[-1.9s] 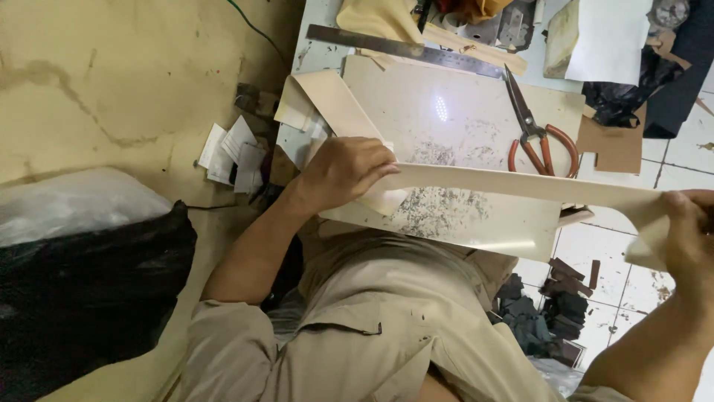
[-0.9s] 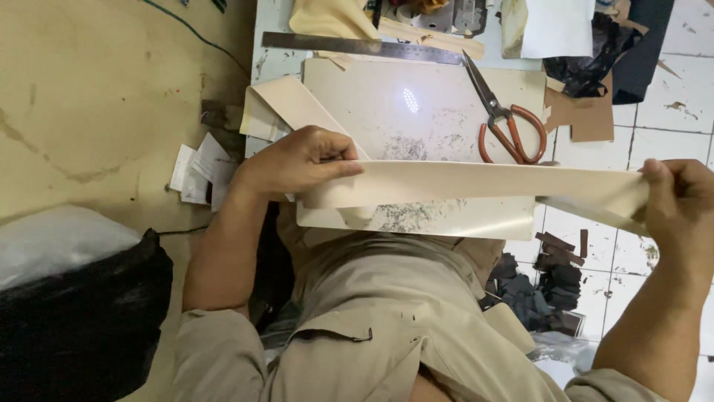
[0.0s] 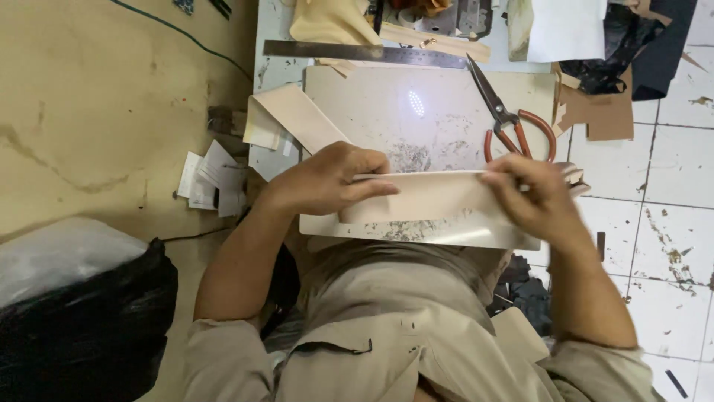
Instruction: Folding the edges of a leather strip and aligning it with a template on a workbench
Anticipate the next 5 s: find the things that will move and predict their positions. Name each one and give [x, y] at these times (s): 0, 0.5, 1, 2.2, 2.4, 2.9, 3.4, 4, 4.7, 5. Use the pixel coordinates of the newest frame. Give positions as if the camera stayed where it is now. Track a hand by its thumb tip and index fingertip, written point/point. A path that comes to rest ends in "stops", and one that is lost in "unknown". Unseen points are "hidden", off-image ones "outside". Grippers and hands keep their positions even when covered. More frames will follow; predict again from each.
long cream leather strip: [430, 195] [429, 172] [409, 179] [398, 181] [396, 180] [412, 202] [416, 181] [438, 169] [375, 151] [398, 153]
orange-handled scissors: [504, 117] [504, 117] [504, 117] [497, 120] [454, 102] [438, 95] stops
left hand: [393, 189]/[379, 193] [388, 171]/[376, 178] [357, 165]/[344, 174] [315, 157]/[307, 173] [323, 155]/[315, 171] [376, 185]/[375, 194] [368, 214]/[381, 163] [365, 171]/[367, 197] [319, 159]/[331, 177] [328, 146]/[332, 158]
right hand: [481, 176]/[476, 179] [522, 173]/[531, 142] [464, 180]/[507, 185] [483, 124]/[496, 110] [449, 109]/[452, 94] [451, 188]/[441, 186] [452, 166]/[456, 158] [512, 165]/[506, 152] [426, 153]/[438, 154] [450, 175]/[464, 168]

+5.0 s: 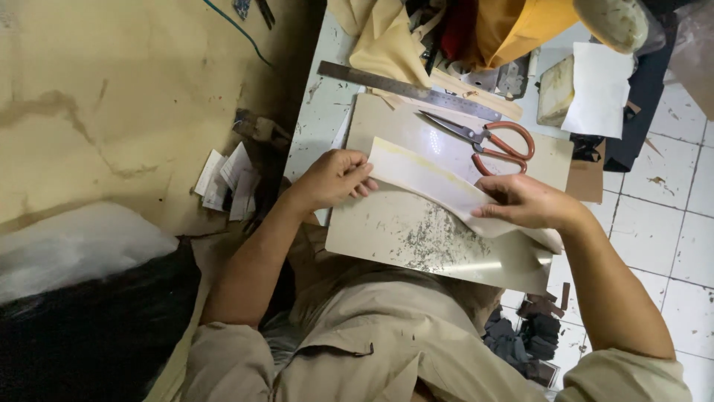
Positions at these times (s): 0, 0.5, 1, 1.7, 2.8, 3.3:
long cream leather strip: [435, 185] [493, 213] [442, 205] [455, 220] [440, 192] [441, 192]
small beige leather scrap: [387, 102] [387, 102] [387, 102] [412, 205] hidden hidden
left hand: [372, 168]/[371, 180] [405, 179]/[401, 192] [376, 183]/[374, 188] [377, 181]/[377, 189] [399, 180]/[406, 187] [422, 192]/[420, 197]
right hand: [478, 213]/[491, 209] [580, 254]/[596, 274] [424, 131]/[424, 122] [443, 203]/[435, 209] [442, 183]/[444, 188] [444, 182]/[447, 189]

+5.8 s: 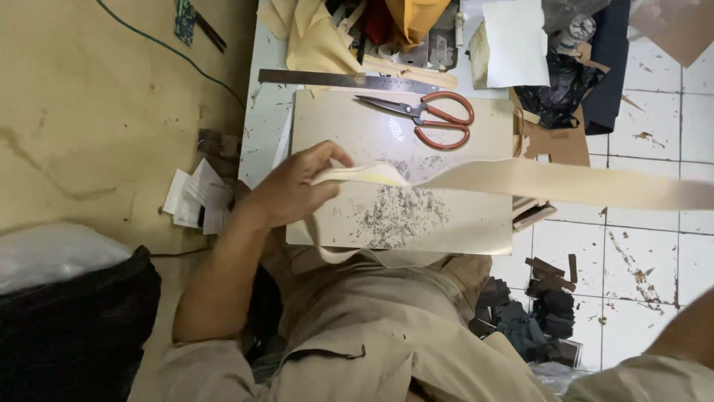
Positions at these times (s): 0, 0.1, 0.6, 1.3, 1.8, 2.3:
long cream leather strip: [469, 175] [466, 194] [447, 157] [413, 193] [359, 192] [345, 188]
left hand: [333, 192]/[352, 171] [368, 193]/[386, 170] [310, 196]/[320, 179] [382, 181]/[383, 182] [342, 188]/[343, 168] [337, 182]/[339, 165]
right hand: [623, 110]/[664, 64] [582, 127]/[618, 80] [596, 130]/[621, 146] [447, 184]/[446, 142] [366, 187]/[359, 164] [349, 188]/[350, 169]

